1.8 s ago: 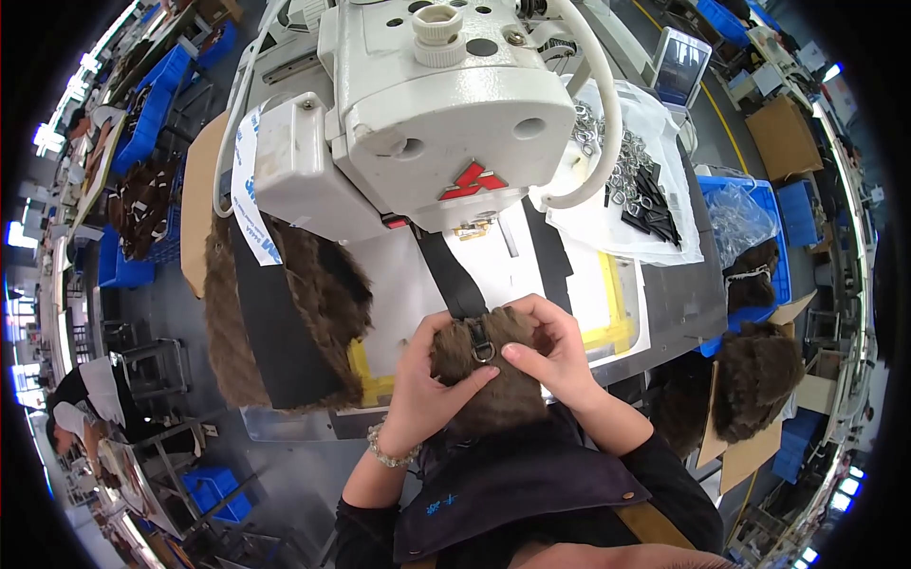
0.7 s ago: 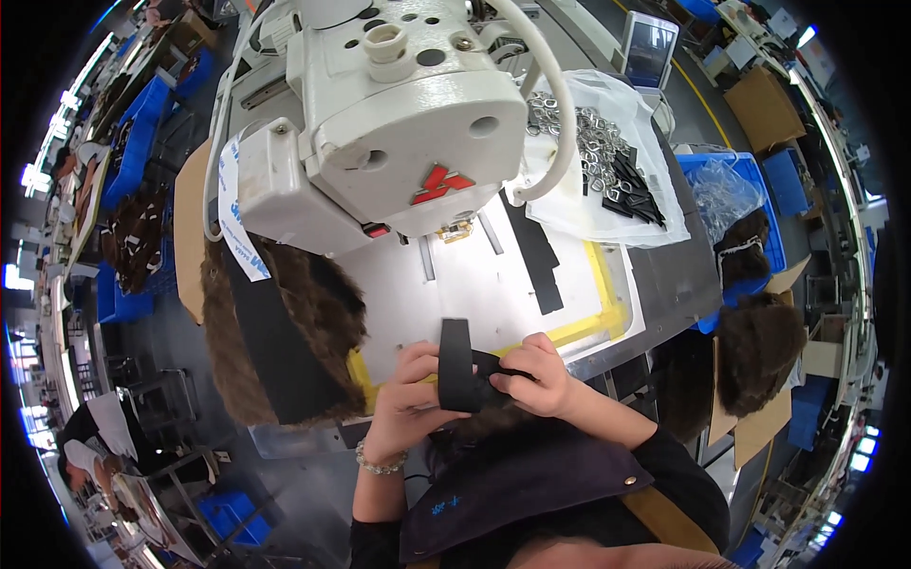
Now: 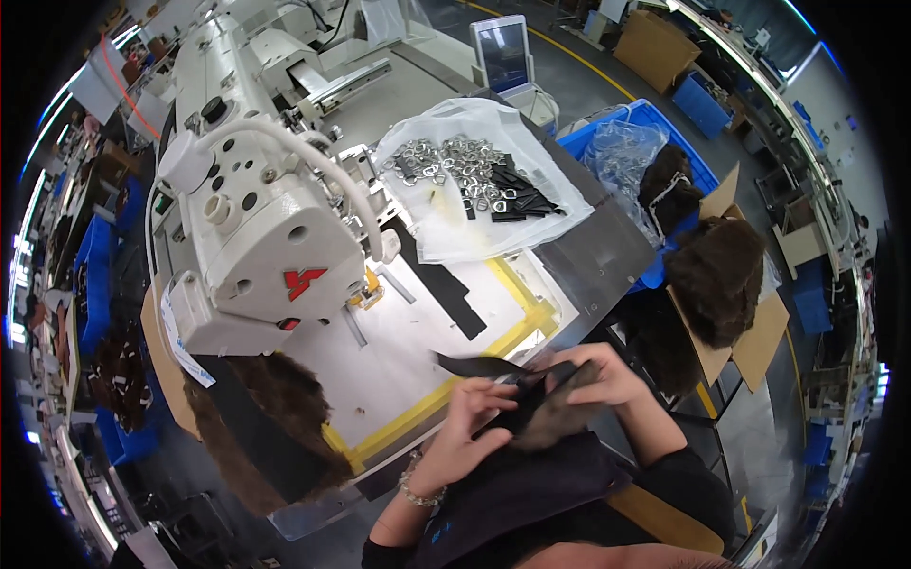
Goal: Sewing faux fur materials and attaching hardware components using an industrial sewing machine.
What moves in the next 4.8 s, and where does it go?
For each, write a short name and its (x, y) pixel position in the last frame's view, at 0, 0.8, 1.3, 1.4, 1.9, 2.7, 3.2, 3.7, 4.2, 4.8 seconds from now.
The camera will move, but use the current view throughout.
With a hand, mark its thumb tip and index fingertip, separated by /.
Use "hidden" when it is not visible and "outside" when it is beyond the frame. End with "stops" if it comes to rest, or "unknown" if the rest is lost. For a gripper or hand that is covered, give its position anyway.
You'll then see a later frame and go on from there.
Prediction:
brown faux fur panel with strap and metal ring: (548, 405) (755, 267) (712, 275) stops
left hand: (511, 434)/(491, 381) (500, 476)/(524, 474) (465, 447)/(466, 430) (460, 435)/(461, 422) (478, 375)/(480, 354) (444, 305)/(429, 279) (410, 401)/(362, 366) (516, 378)/(513, 372) (444, 305)/(440, 303) (445, 304)/(443, 302)
right hand: (565, 405)/(558, 372) (796, 237)/(798, 224) (783, 206)/(798, 199) (773, 184)/(786, 171) (609, 220)/(592, 206) (456, 309)/(441, 292) (463, 298)/(453, 294) (466, 297)/(460, 290) (459, 300)/(453, 292) (460, 300)/(452, 291)

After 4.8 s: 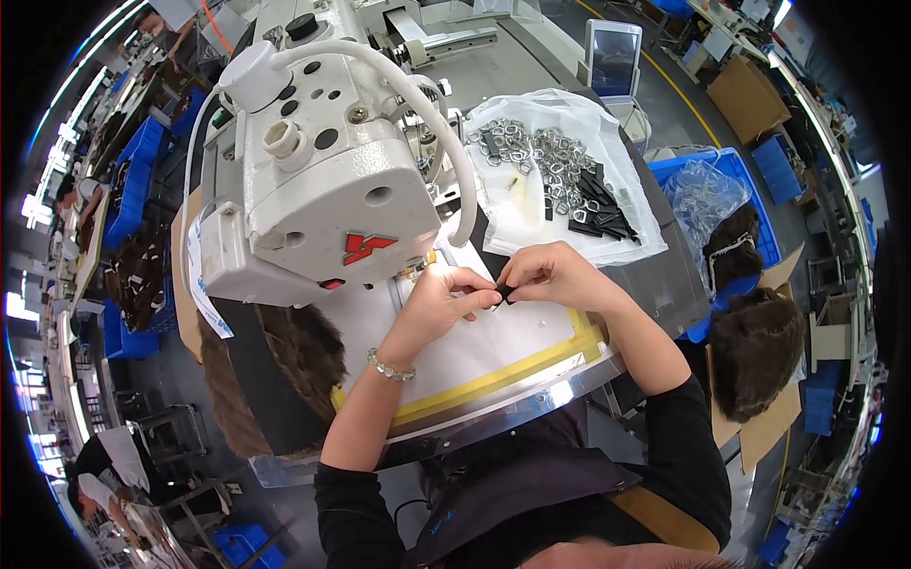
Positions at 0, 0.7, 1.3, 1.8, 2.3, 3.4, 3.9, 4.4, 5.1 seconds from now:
black webbing strip: (501, 276) (501, 267) (485, 291) (464, 285) (453, 272) (464, 351) (477, 320) (466, 315) (471, 358)
left hand: (498, 299)/(496, 295) (505, 302)/(513, 289) (492, 369)/(508, 349) (463, 368)/(473, 351) (449, 348)/(453, 338) (483, 439)/(489, 432) (477, 405)/(481, 397) (471, 393)/(477, 386) (478, 443)/(486, 435)
right hand: (514, 299)/(508, 288) (534, 314)/(518, 298) (495, 257)/(462, 225) (507, 345)/(469, 318) (477, 313)/(444, 305) (503, 385)/(473, 373) (499, 340)/(477, 325) (483, 324)/(468, 313) (497, 376)/(474, 361)

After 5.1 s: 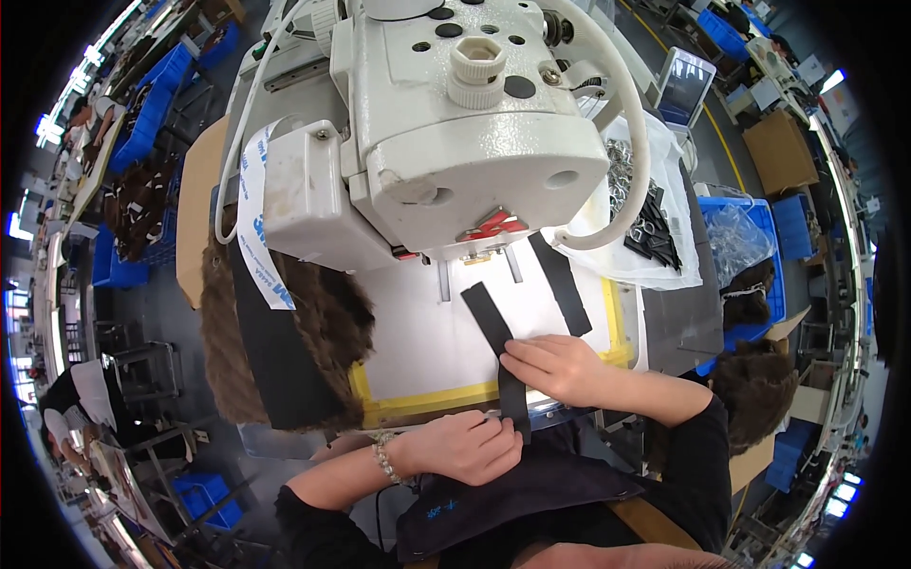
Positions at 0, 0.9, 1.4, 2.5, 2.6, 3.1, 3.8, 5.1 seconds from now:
black webbing strip: (505, 353) (501, 286) (501, 277) (493, 267) (493, 267) (485, 264) (478, 258) (478, 259)
brown faux fur panel with black backing: (273, 340) (273, 340) (273, 340) (273, 340) (273, 340) (273, 340) (273, 340) (261, 324)
left hand: (500, 442)/(511, 435) (490, 357)/(500, 344) (490, 341)/(501, 327) (491, 325)/(500, 304) (496, 334)/(501, 316) (492, 328)/(501, 306) (488, 310)/(495, 288) (315, 313)/(268, 278)
right hand: (529, 376)/(511, 357) (518, 287)/(508, 265) (536, 284)/(520, 255) (529, 308)/(513, 286) (530, 310)/(514, 288) (525, 309)/(509, 286) (523, 310)/(507, 289) (519, 323)/(497, 300)

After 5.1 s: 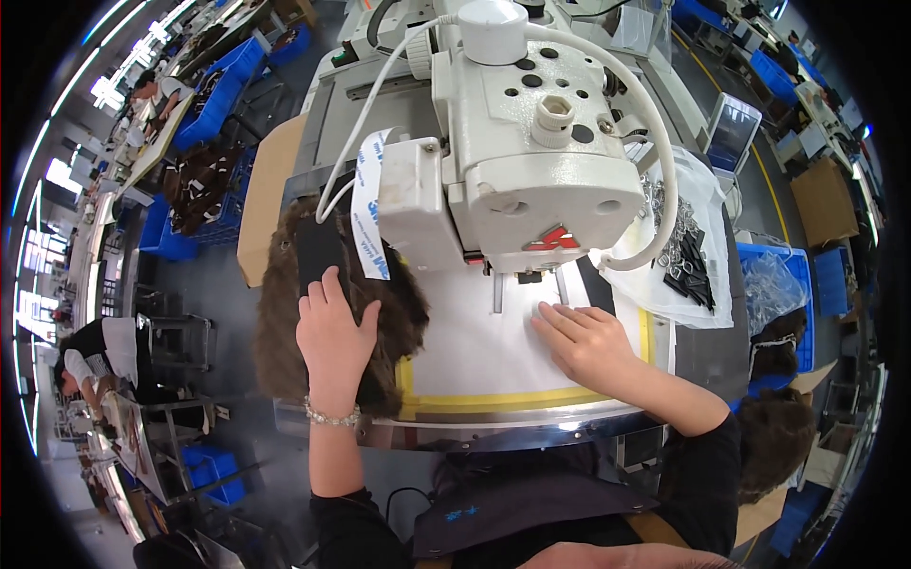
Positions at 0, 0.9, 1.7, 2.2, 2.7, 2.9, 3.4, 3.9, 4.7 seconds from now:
brown faux fur panel with black backing: (325, 306) (525, 405) (536, 384) (542, 389) (548, 405) stops
left hand: (374, 306)/(336, 267) (478, 404)/(495, 388) (507, 360)/(527, 330) (522, 337)/(524, 326) (539, 327)/(553, 295) (535, 323)/(549, 292) (532, 322)/(550, 293) (529, 321)/(545, 292) (519, 332)/(541, 303)
right hand: (560, 342)/(542, 318) (539, 379)/(506, 351) (566, 361)/(545, 324) (556, 345)/(544, 323) (557, 378)/(548, 364) (557, 375)/(551, 362) unknown

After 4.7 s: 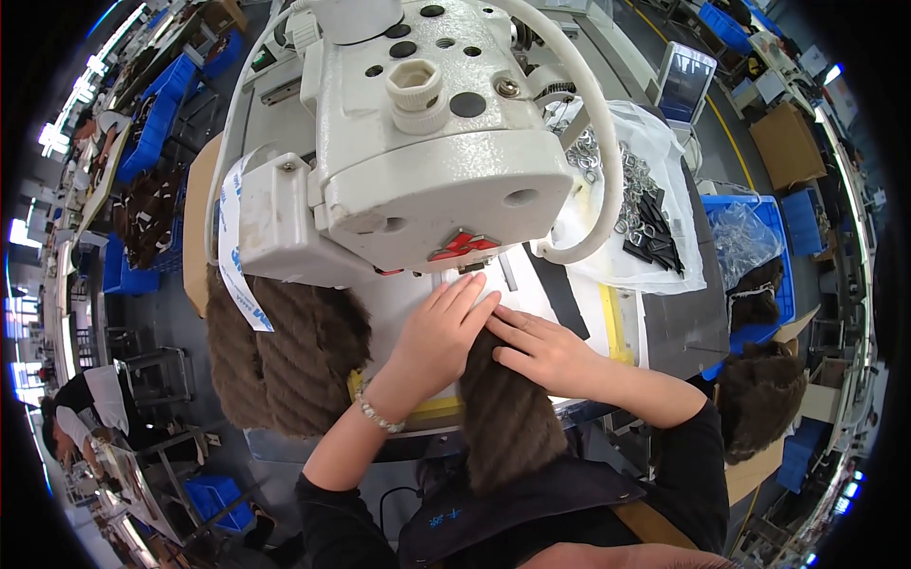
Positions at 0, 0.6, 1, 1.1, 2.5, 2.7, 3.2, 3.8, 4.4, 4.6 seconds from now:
brown faux fur panel with black backing: (508, 398) (511, 404) (513, 406) (512, 406) (498, 373) stops
left hand: (469, 327)/(488, 292) (474, 364)/(482, 340) (480, 362)/(480, 347) (477, 363)/(481, 343) (457, 298)/(462, 283) (456, 298)/(462, 281) (453, 299)/(456, 287) (447, 304)/(450, 292) stops
right hand: (518, 364)/(508, 352) (524, 359)/(513, 345) (521, 360)/(512, 346) (520, 359)/(513, 348) (499, 295)/(497, 289) (500, 295)/(500, 291) (501, 294)/(500, 289) (509, 293)/(508, 288) stops

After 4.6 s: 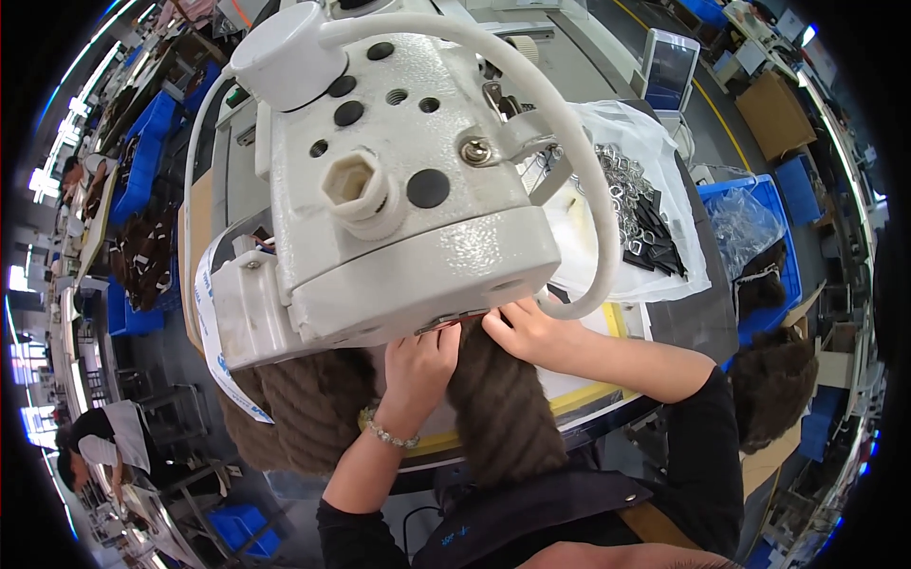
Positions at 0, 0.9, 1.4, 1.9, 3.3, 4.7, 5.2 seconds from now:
brown faux fur panel with black backing: (504, 401) (499, 402) (498, 398) (508, 396) (506, 390) (494, 374) (494, 374)
small black loop tab with metal ring: hidden hidden hidden hidden (648, 217) (503, 392) (492, 395)
left hand: (447, 333)/(451, 318) (445, 328)/(447, 317) (437, 331)/(445, 309) (457, 336)/(454, 323) (478, 379)/(479, 366) (504, 415)/(509, 408) (496, 421)/(503, 418)
right hand: (507, 322)/(508, 319) (511, 318)/(510, 316) (514, 328)/(491, 313) (521, 348)/(490, 329) (650, 222)/(654, 217) (525, 404)/(526, 402) (520, 404)/(521, 399)

